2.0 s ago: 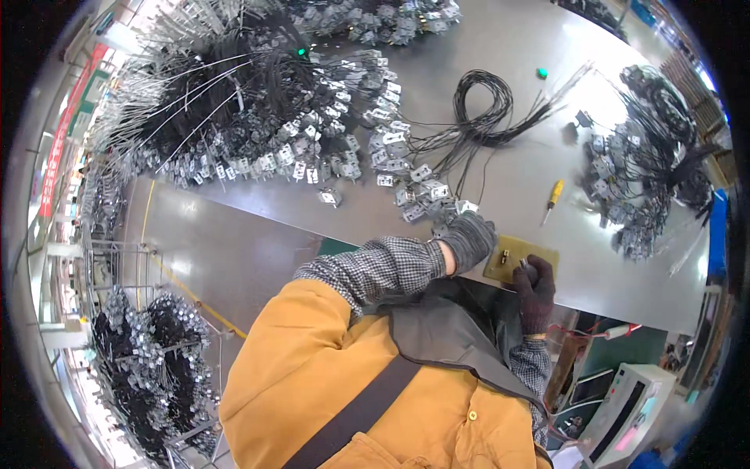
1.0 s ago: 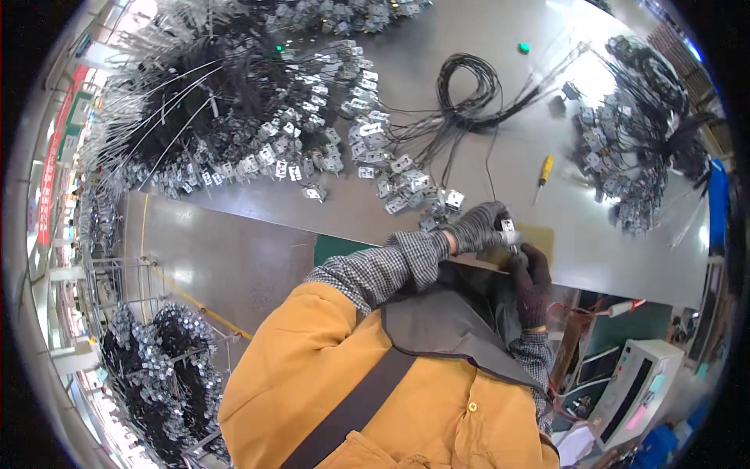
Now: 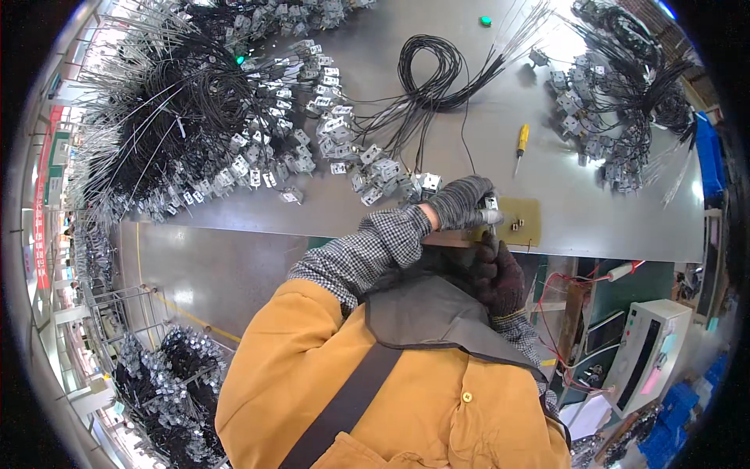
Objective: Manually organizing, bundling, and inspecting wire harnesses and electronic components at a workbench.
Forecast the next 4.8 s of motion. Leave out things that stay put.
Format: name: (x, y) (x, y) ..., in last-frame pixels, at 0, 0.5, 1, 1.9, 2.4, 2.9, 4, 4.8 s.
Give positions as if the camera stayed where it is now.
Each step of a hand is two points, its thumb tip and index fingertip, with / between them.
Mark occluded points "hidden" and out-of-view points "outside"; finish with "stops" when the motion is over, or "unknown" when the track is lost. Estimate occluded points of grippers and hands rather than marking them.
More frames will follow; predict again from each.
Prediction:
metal thermostat with black lead: (491, 208) (492, 214) (492, 214) (520, 202) (545, 220) stops
metal thermostat with black lead: (430, 184) (430, 184) (430, 184) (482, 193) (479, 195) (483, 203) (488, 212) (492, 213)
left hand: (498, 220)/(486, 197) (497, 231)/(490, 203) (503, 231)/(491, 199) (487, 208)/(472, 182) (486, 196)/(478, 194) (492, 214)/(481, 199) (495, 225)/(486, 201) (500, 228)/(489, 202)
right hand: (498, 247)/(484, 242) (492, 250)/(495, 241) (488, 252)/(494, 239) (517, 226)/(508, 220) (519, 237)/(514, 231) (479, 259)/(482, 247) (493, 248)/(503, 232) (487, 252)/(486, 242)

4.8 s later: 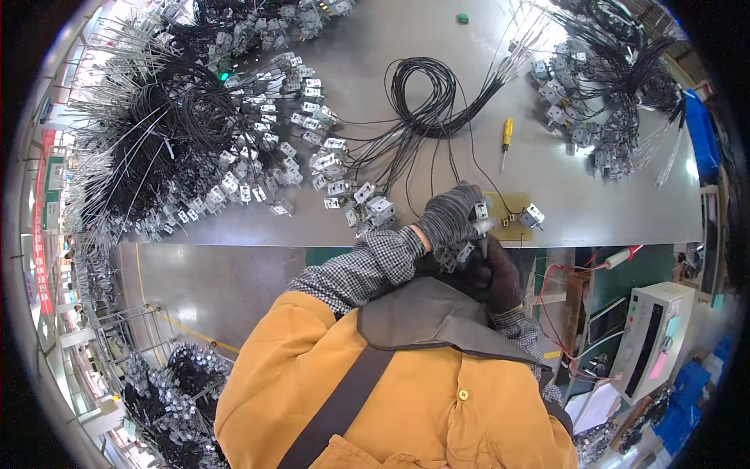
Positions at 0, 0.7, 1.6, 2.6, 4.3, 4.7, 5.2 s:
metal thermostat with black lead: (480, 211) (484, 208) (499, 173) stops
metal thermostat with black lead: hidden hidden (478, 199) (481, 212) (502, 196) stops
left hand: (490, 226)/(478, 200) (474, 257)/(476, 219) (487, 210)/(477, 190) (488, 226)/(478, 195) (491, 217)/(480, 194) (488, 216)/(482, 193) (487, 231)/(480, 202)
right hand: (479, 250)/(478, 240) (505, 243)/(493, 239) (503, 232)/(502, 226) (485, 245)/(488, 234) (505, 218)/(503, 212) (487, 238)/(494, 225) (475, 252)/(484, 237)

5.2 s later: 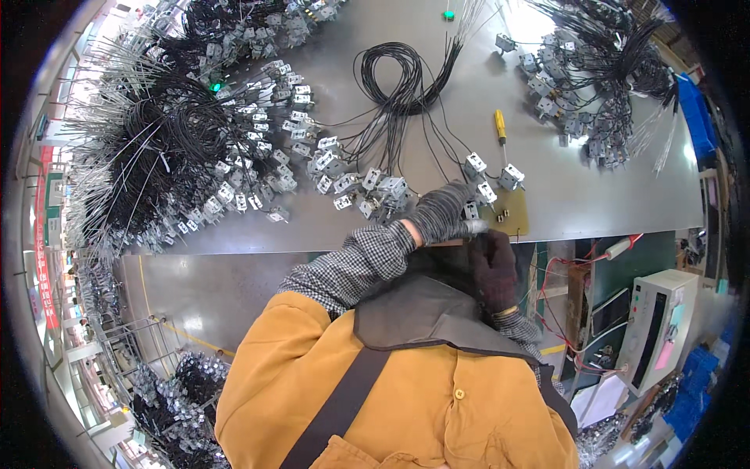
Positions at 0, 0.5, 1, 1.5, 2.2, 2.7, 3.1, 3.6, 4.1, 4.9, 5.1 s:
metal thermostat with black lead: (471, 212) (471, 211) (482, 204) (492, 201) (508, 190) (492, 197) stops
metal thermostat with black lead: hidden hidden hidden hidden (463, 211) (473, 216) (467, 207) (461, 197) (469, 196) (470, 208) (472, 207)
left hand: (482, 227)/(474, 199) (485, 222)/(473, 197) (491, 217)/(485, 192) (427, 207)/(428, 198) (458, 224)/(457, 197) (472, 236)/(466, 206) (458, 231)/(466, 202) (476, 202)/(457, 189) (479, 206)/(470, 191) (481, 223)/(467, 196) (485, 221)/(468, 192)
right hand: (472, 249)/(480, 234) (472, 258)/(476, 243) (482, 246)/(486, 232) (498, 221)/(480, 213) (505, 210)/(496, 198) (501, 210)/(488, 205) (491, 218)/(490, 205) (497, 216)/(497, 207) (483, 231)/(487, 219) (475, 243)/(478, 235) (474, 248)/(482, 237)

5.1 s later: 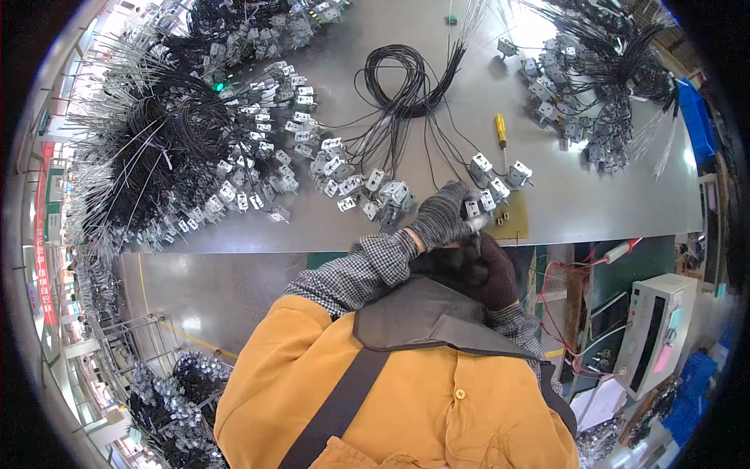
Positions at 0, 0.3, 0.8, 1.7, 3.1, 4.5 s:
metal thermostat with black lead: (472, 210) (477, 205) (467, 186) hidden hidden hidden
metal thermostat with black lead: hidden hidden hidden (439, 173) (470, 200) (482, 206)
left hand: (485, 223)/(468, 195) (492, 217)/(475, 190) (416, 214)/(426, 175) (452, 187)/(450, 163) (482, 215)/(465, 197) (494, 221)/(477, 198)
right hand: (474, 251)/(482, 239) (476, 245)/(485, 232) (488, 243)/(478, 241) (524, 197)/(509, 193) (480, 242)/(483, 233) (482, 244)/(490, 232)

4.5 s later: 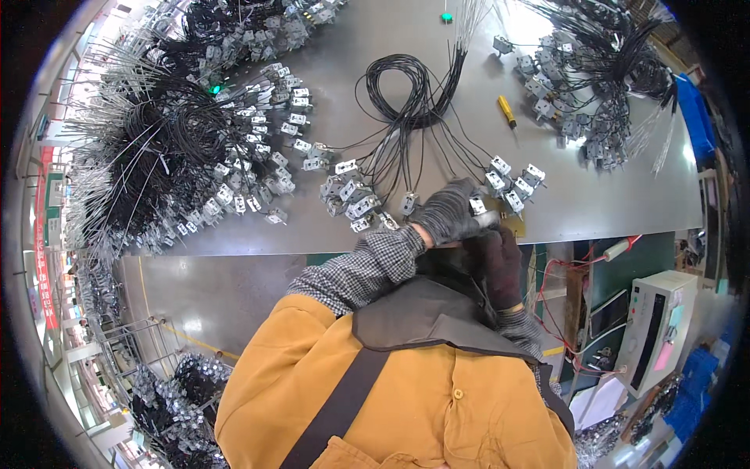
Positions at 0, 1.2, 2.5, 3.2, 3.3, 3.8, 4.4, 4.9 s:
metal thermostat with black lead: (477, 206) (492, 192) (501, 195) (501, 195) (501, 195) hidden hidden hidden
metal thermostat with black lead: (409, 204) (441, 188) (467, 210) (476, 199) (484, 199) (497, 178) (506, 179) (506, 179)
left hand: (491, 220)/(474, 197) (447, 205)/(448, 179) (481, 224)/(462, 198) (487, 211)/(476, 187) (485, 208)/(474, 182) (469, 220)/(458, 199) (480, 214)/(472, 192) (481, 226)/(472, 198)
right hand: (480, 243)/(487, 230) (495, 221)/(488, 211) (472, 243)/(470, 239) (478, 247)/(481, 232) (480, 245)/(481, 235) (513, 201)/(496, 197) (482, 238)/(484, 227) (476, 244)/(464, 244)

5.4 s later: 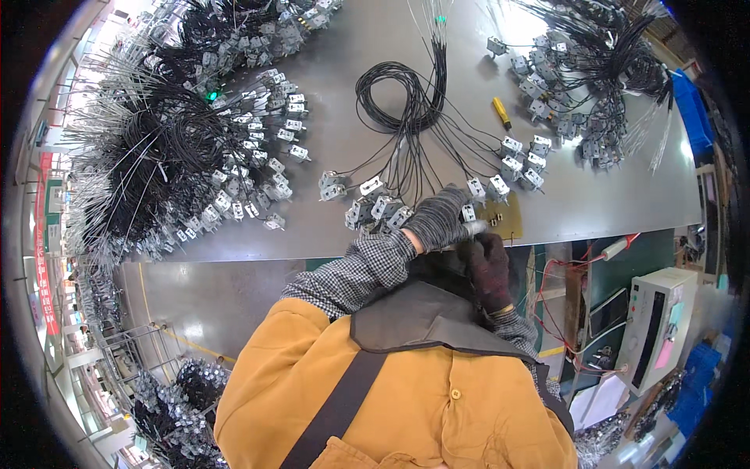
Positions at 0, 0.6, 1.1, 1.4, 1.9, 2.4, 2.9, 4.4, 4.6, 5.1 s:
metal thermostat with black lead: (468, 213) (477, 202) (479, 179) (474, 188) stops
metal thermostat with black lead: hidden hidden (451, 213) (462, 205) (462, 207) (466, 212) (469, 216) stops
left hand: (482, 227)/(466, 201) (475, 219)/(466, 190) (462, 225)/(452, 203) (476, 219)/(465, 197) (471, 219)/(468, 199) (478, 225)/(468, 202) (480, 232)/(463, 206) stops
right hand: (470, 247)/(475, 238) (479, 245)/(479, 234) (491, 210)/(485, 197) (492, 216)/(491, 207) (466, 241)/(472, 228) (466, 248)/(470, 239) (465, 271)/(464, 247) (463, 267)/(467, 250) (459, 267)/(466, 247) (463, 265)/(468, 243)

